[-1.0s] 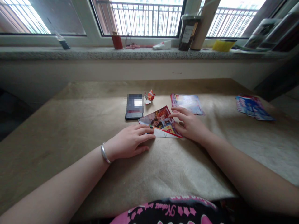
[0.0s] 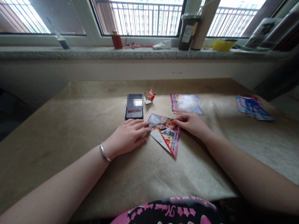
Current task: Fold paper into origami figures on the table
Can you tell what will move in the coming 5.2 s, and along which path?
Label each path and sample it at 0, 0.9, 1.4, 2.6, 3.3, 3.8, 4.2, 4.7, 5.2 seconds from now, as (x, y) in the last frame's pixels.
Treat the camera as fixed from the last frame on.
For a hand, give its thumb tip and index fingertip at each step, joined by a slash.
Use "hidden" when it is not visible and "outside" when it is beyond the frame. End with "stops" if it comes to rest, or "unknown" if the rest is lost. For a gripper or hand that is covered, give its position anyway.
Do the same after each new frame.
colorful printed origami sheet: (166, 131) (161, 120) (164, 123) (167, 123) (168, 123) (168, 122) (167, 122) stops
left hand: (146, 138)/(152, 131) (148, 141)/(154, 129) (147, 141)/(154, 130) (152, 147)/(157, 132) (153, 150)/(160, 134) (152, 149)/(161, 136) (152, 145)/(159, 138) (152, 144)/(159, 139) (150, 142)/(155, 142)
right hand: (174, 121)/(173, 124) (174, 124)/(171, 122) (176, 134)/(173, 136) (173, 122)/(176, 124) (173, 121)/(170, 115) (162, 131)/(164, 131) stops

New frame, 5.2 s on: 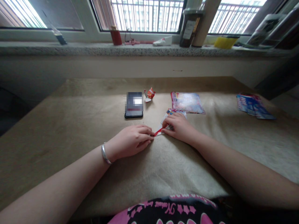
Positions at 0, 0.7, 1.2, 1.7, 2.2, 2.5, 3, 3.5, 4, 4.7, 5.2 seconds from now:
left hand: (151, 141)/(156, 141) (153, 143)/(160, 136) (154, 144)/(160, 135) (154, 144)/(158, 138) (152, 144)/(156, 139) (151, 142)/(155, 140) (149, 141)/(154, 136) (151, 140)/(155, 134) (152, 142)/(158, 133) (152, 142)/(156, 134) (150, 140)/(153, 135)
right hand: (162, 131)/(165, 128) (161, 130)/(162, 128) (163, 132)/(160, 135) (164, 132)/(162, 135) (168, 131)/(165, 135) (170, 131)/(167, 136) (165, 132)/(162, 134) (166, 131)/(164, 133) (170, 130)/(168, 134) (177, 130)/(175, 133) (181, 130)/(179, 134)

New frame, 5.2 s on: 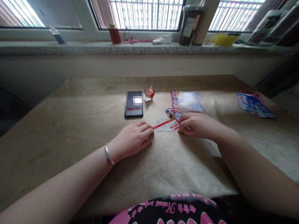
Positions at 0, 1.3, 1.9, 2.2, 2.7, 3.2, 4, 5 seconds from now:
colorful printed origami sheet: (170, 122) (171, 123) (171, 122) (170, 122) (164, 125) (160, 129) (162, 134) (164, 133)
left hand: (152, 140)/(154, 134) (148, 135)/(149, 136) (149, 136)/(156, 128) (151, 140)/(156, 134) (155, 142)/(157, 141) (154, 147)/(159, 127) (156, 144)/(159, 125) (149, 134)/(147, 132)
right hand: (183, 130)/(182, 134) (191, 131)/(189, 136) (180, 128)/(179, 125) (178, 128)/(174, 121) (175, 127)/(167, 120) (173, 127)/(165, 120) (173, 134)/(167, 131) (177, 131)/(168, 127)

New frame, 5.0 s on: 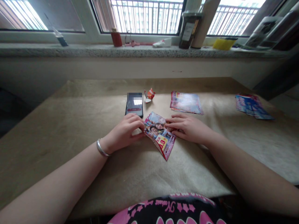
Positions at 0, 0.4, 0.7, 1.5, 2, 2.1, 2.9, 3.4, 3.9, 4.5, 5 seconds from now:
colorful printed origami sheet: (160, 133) (159, 131) (158, 131) (156, 121) (156, 122) (156, 122) (155, 122) (155, 122) (155, 126) (154, 122) (154, 122)
left hand: (146, 133)/(144, 131) (140, 131)/(138, 133) (139, 131)/(138, 132) (141, 127)/(140, 124) (139, 127)/(140, 124) (138, 127)/(141, 124) (141, 127)/(143, 126) (140, 126)/(143, 126) (148, 137)/(153, 134) (145, 136)/(143, 137) (148, 138)/(154, 137)
right hand: (172, 131)/(164, 127) (175, 134)/(168, 128) (176, 138)/(170, 130) (169, 126)/(167, 121) (175, 126)/(167, 121) (176, 126)/(167, 121) (174, 127)/(170, 128) (172, 135)/(167, 131) (171, 135)/(168, 135) (170, 133)/(168, 136) (170, 133)/(167, 135)

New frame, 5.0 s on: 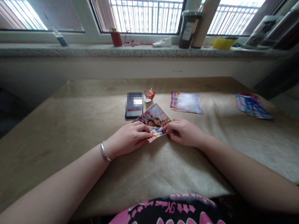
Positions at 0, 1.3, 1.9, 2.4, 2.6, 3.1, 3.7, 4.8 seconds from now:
left hand: (149, 138)/(155, 137) (147, 132)/(145, 136) (146, 130)/(143, 132) (145, 129)/(142, 130) (145, 129)/(142, 129) (143, 129)/(144, 128) (146, 133)/(144, 131) (150, 135)/(152, 130)
right hand: (171, 133)/(168, 136) (168, 133)/(164, 133) (166, 134)/(162, 135) (166, 133)/(161, 134) (165, 133)/(161, 133) (166, 131)/(162, 131) stops

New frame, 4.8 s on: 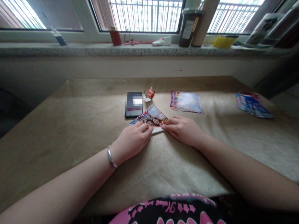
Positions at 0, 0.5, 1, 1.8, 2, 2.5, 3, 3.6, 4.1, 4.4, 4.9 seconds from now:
left hand: (151, 135)/(154, 130) (152, 139)/(155, 130) (154, 141)/(155, 130) (157, 148)/(159, 133) (157, 148)/(159, 134) (156, 146)/(158, 136) stops
right hand: (167, 130)/(162, 129) (170, 129)/(167, 131) (171, 129)/(167, 132) (166, 134)/(162, 134) (165, 134)/(162, 135) (166, 135)/(161, 135) (167, 133)/(163, 135) (173, 131)/(169, 133) (177, 129)/(174, 132) (179, 128)/(176, 133) (183, 127)/(181, 131)

